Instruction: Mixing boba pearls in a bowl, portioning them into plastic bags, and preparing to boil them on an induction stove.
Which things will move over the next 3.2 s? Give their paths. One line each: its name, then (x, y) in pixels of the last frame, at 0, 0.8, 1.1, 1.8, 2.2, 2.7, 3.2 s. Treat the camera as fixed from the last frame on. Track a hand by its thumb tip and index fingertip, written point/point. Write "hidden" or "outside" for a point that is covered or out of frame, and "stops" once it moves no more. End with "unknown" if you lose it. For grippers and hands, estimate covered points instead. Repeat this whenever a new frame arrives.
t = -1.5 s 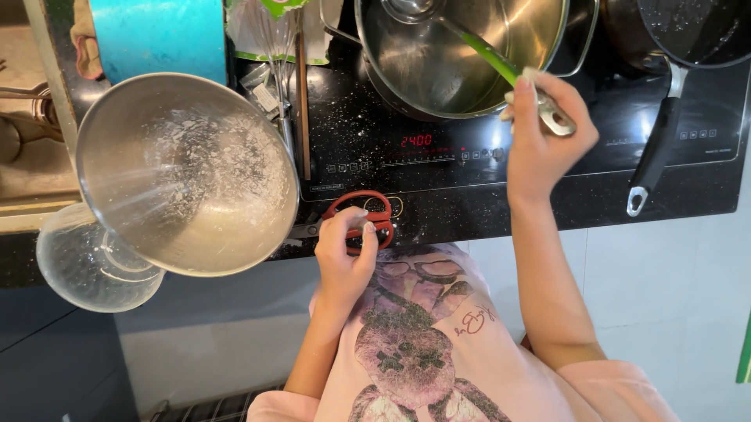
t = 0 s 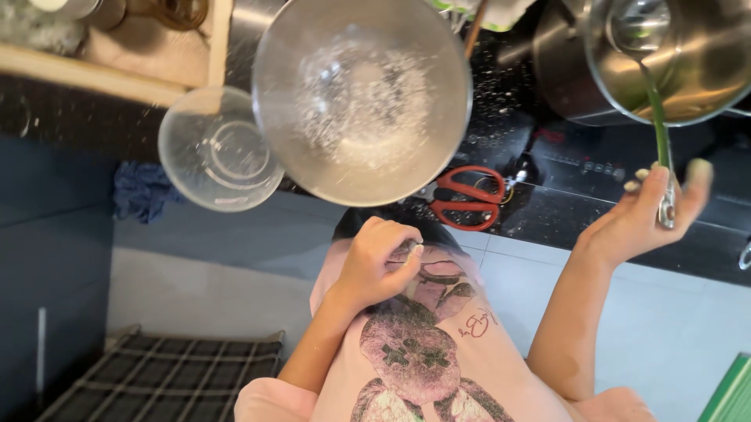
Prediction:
metal ladle with green handle: (655, 103) hidden hidden hidden (595, 160) (595, 160) hidden
clear plastic bowl: (223, 149) (304, 126) (304, 130) (391, 102) (347, 120) (312, 158) (375, 182)
left hand: (420, 252)/(417, 243) (276, 258)/(269, 254) (197, 252)/(190, 247) (242, 225)/(239, 212) (245, 219)/(244, 208) (328, 207)/(327, 134) (353, 235)/(359, 166)
right hand: (656, 172)/(684, 159) (344, 166)/(369, 138) (364, 179)/(382, 133) (425, 167)/(442, 141) (390, 176)/(412, 149) (349, 238)/(394, 174) (350, 251)/(410, 194)

